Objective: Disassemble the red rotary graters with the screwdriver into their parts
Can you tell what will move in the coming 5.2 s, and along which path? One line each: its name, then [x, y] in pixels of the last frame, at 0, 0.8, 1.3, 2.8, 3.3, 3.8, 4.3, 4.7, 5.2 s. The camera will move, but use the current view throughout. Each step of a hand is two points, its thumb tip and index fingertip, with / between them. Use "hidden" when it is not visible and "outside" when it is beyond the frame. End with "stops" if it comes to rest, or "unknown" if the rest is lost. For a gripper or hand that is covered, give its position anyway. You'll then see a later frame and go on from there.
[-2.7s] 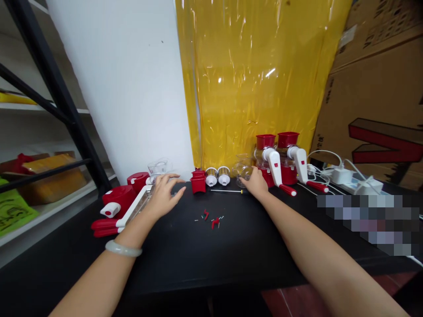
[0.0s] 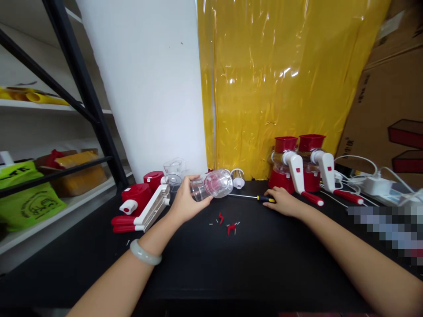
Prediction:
clear plastic grater housing: [212, 185] [221, 183] [239, 184] [227, 192] [226, 194] [218, 192] stops
black and yellow screwdriver: [252, 197] [252, 197] [252, 197] [252, 197] [259, 195] [274, 180] [282, 178] [279, 179] [276, 181]
left hand: [210, 195]/[199, 179] [217, 198]/[211, 179] [233, 212]/[228, 186] [211, 195]/[206, 187] [211, 196]/[207, 187] [208, 195]/[202, 186] stops
right hand: [265, 202]/[264, 197] [251, 196]/[242, 191] [252, 194]/[253, 181] [258, 197]/[256, 185] [270, 200]/[266, 195] [283, 169]/[288, 169] [301, 168]/[306, 167] [298, 168]/[304, 168] [293, 170]/[298, 170]

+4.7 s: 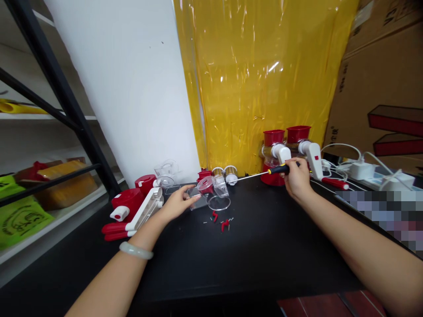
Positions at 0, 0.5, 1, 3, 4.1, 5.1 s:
right hand: [286, 161]/[291, 161] [281, 163]/[286, 162] [280, 164]/[286, 163] [279, 163]/[281, 165] [282, 163]/[279, 162] [284, 156]/[278, 166]

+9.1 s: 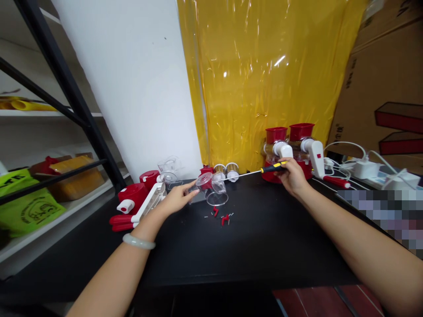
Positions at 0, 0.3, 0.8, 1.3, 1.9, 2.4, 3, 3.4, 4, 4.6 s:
right hand: [281, 165]/[282, 162] [280, 164]/[281, 159] [283, 162]/[282, 161] [276, 160]/[278, 165] [286, 155]/[281, 165] [279, 164]/[281, 162] [279, 161]/[282, 163] [282, 156]/[281, 164] [280, 156]/[281, 162] [278, 158]/[280, 163]

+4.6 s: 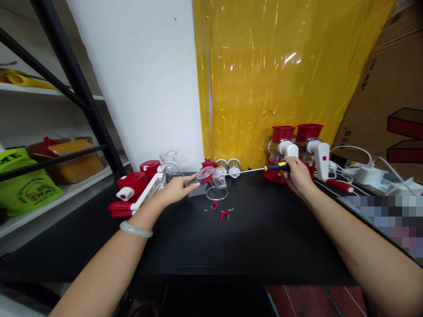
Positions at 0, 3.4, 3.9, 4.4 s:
right hand: [283, 156]/[284, 161] [292, 154]/[297, 155] [289, 156]/[295, 154] unknown

